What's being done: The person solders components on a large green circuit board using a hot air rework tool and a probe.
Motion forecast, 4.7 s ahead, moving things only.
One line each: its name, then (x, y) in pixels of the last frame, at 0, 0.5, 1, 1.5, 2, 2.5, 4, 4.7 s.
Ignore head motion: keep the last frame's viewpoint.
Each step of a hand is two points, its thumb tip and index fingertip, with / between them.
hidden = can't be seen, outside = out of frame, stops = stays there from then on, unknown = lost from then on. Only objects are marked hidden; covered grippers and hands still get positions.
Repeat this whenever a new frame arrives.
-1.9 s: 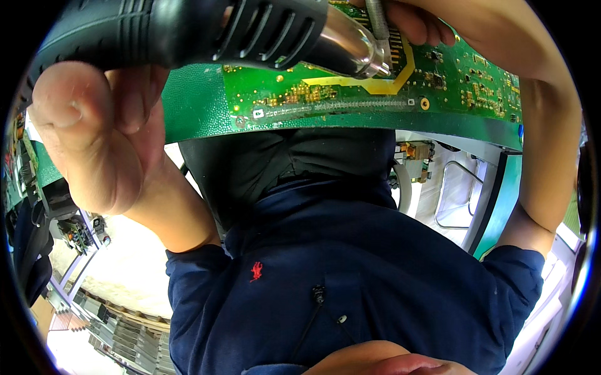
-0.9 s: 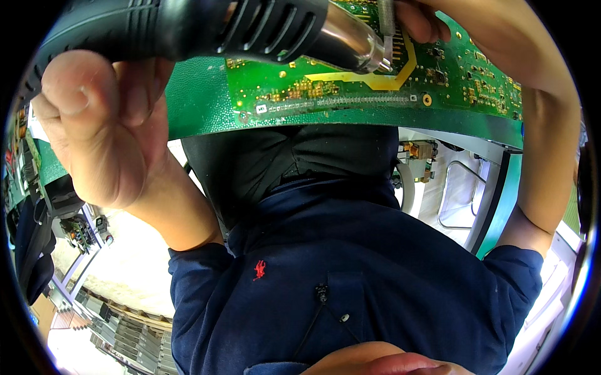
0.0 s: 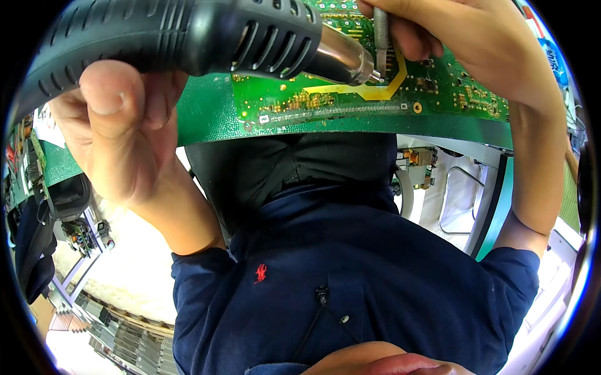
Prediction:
black hot air gun: (207, 36) (208, 31) (208, 32) (211, 31) (208, 31) (218, 33) (196, 51) (164, 50)
silver metal probe knife: (380, 19) (475, 39) (442, 176) (407, 163) (404, 165) (469, 152) (439, 180) (418, 179)
left hand: (92, 96)/outside (79, 115)/outside (80, 122)/(122, 6) (72, 114)/(127, 5) (74, 109)/(125, 4) (67, 109)/(121, 9) (51, 154)/(71, 78) (54, 145)/(81, 67)
right hand: outside/(415, 19) (461, 44)/(442, 41) (420, 148)/(425, 125) (399, 164)/(396, 134) (408, 150)/(394, 136) (449, 143)/(459, 116) (416, 179)/(435, 132) (405, 157)/(416, 147)

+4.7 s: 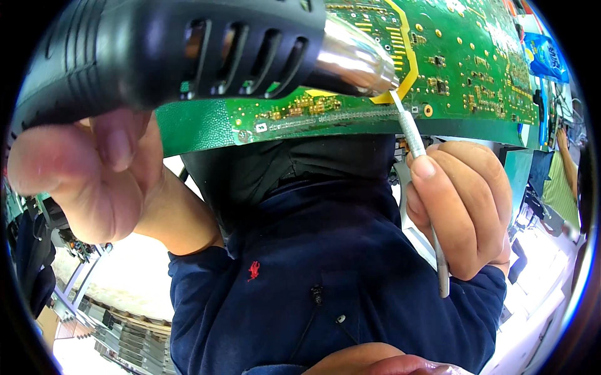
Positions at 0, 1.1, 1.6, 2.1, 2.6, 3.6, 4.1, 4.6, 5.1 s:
black hot air gun: (141, 54) (173, 33) (180, 34) (178, 33) (92, 63) (124, 20) (129, 26) (145, 14) hidden
silver metal probe knife: (427, 187) (416, 184) (411, 184) (407, 176) (433, 193) (495, 65) (479, 52) (478, 51) (484, 51)
left hand: (35, 177)/(51, 87) (49, 173)/(63, 93) (51, 167)/(71, 59) (46, 158)/(66, 41) (55, 122)/(71, 102) unknown
right hand: (412, 162)/(428, 156) (411, 188)/(418, 154) (412, 183)/(416, 152) (411, 174)/(411, 147) (413, 178)/(438, 177) (518, 52)/(503, 48) (500, 39)/(484, 40) (501, 39)/(488, 48) (493, 50)/(499, 52)

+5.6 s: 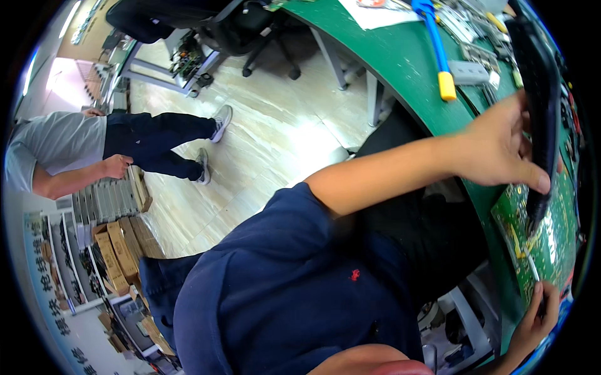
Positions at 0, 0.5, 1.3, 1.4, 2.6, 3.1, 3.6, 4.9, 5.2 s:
black hot air gun: (545, 127) (534, 177) (525, 157) (524, 155) (535, 140) (533, 108) (528, 115) (511, 144) (517, 117)
silver metal probe knife: (537, 279) (531, 266) (535, 264) (535, 264) (548, 283) hidden hidden hidden hidden
left hand: (542, 195)/(552, 109) (546, 180)/(553, 100) (535, 151)/(537, 80) (532, 148)/(534, 76) (545, 177)/(545, 109) (546, 174)/(537, 79) (533, 152)/(532, 104) (519, 131)/(529, 120) (527, 140)/(519, 86)
right hand: (542, 285)/(541, 285) (532, 275)/(536, 267) (532, 262)/(535, 257) (532, 263)/(536, 256) (546, 285)/(551, 269) unknown

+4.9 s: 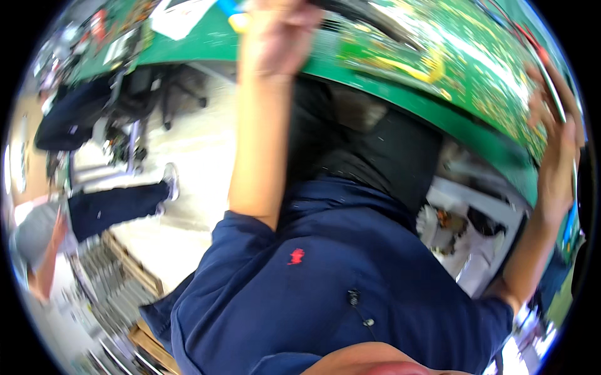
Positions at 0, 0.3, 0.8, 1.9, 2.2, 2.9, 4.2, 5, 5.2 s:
black hot air gun: (333, 5) outside outside (363, 15) (369, 19) (343, 21) (331, 15) stops
silver metal probe knife: (552, 92) hidden hidden (479, 121) (479, 126) (478, 121) (467, 124) (451, 130) (461, 125)
left hand: outside outside outside outside outside outside outside outside (265, 5)/outside

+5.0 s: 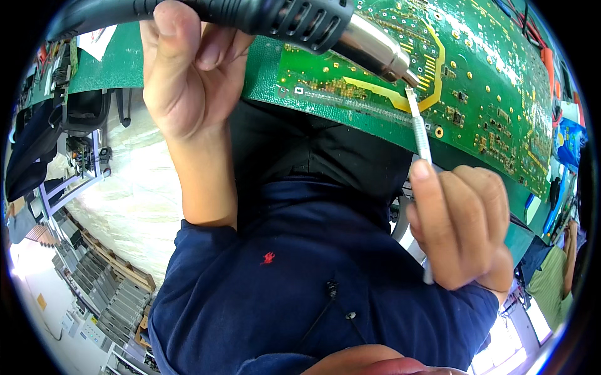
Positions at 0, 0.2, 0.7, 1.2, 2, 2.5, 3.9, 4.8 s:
black hot air gun: (244, 11) (236, 17) (243, 19) (231, 5) (218, 11) (221, 13) (224, 7) outside
silver metal probe knife: (424, 173) (440, 181) (415, 172) (503, 85) (484, 51) (463, 29) (440, 14) (546, 69)
left hand: (132, 22)/outside (122, 57)/outside (117, 45)/outside (124, 16)/outside (102, 58)/outside (114, 62)/outside (135, 39)/outside outside
right hand: (418, 190)/(418, 163) (429, 196)/(434, 159) (409, 181)/(409, 161) (527, 69)/(506, 72) (534, 63)/(523, 75) outside/(457, 19) outside/(433, 14) unknown

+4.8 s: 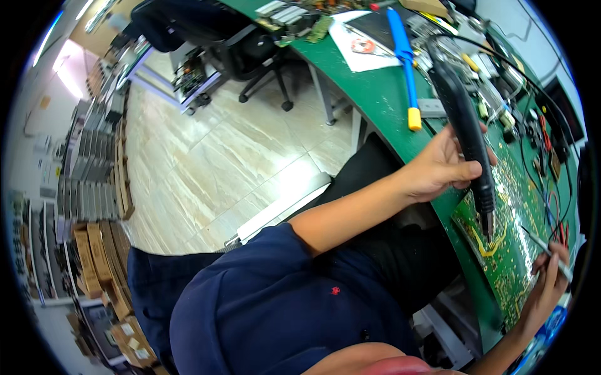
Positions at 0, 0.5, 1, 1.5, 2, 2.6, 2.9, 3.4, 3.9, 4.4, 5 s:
black hot air gun: (467, 131) (472, 116) (477, 144) (476, 160) (482, 168) (500, 222) (501, 213) (470, 177) (459, 146) (473, 129) (478, 128)
silver metal probe knife: (547, 250) (520, 286) (496, 293) (493, 288) (509, 287) (520, 292) (510, 294) (485, 287) (473, 280) (475, 280) (487, 286)
left hand: (478, 168)/(480, 125) (479, 134)/(478, 97) (474, 124)/(484, 118) (468, 119)/(480, 117) (475, 125)/(488, 125) (479, 126)/(496, 126) (467, 108)/(486, 111) (457, 112)/(472, 92) (451, 112)/(471, 93) (479, 149)/(474, 111) (485, 150)/(483, 117)
right hand: (555, 258)/(551, 246) (517, 287)/(524, 266) (493, 290)/(497, 281) (491, 285)/(494, 276) (508, 286)/(511, 273) (517, 303)/(519, 276) (511, 299)/(512, 281) (484, 294)/(489, 278) (470, 294)/(476, 278) (472, 291)/(479, 270) (488, 287)/(490, 273)

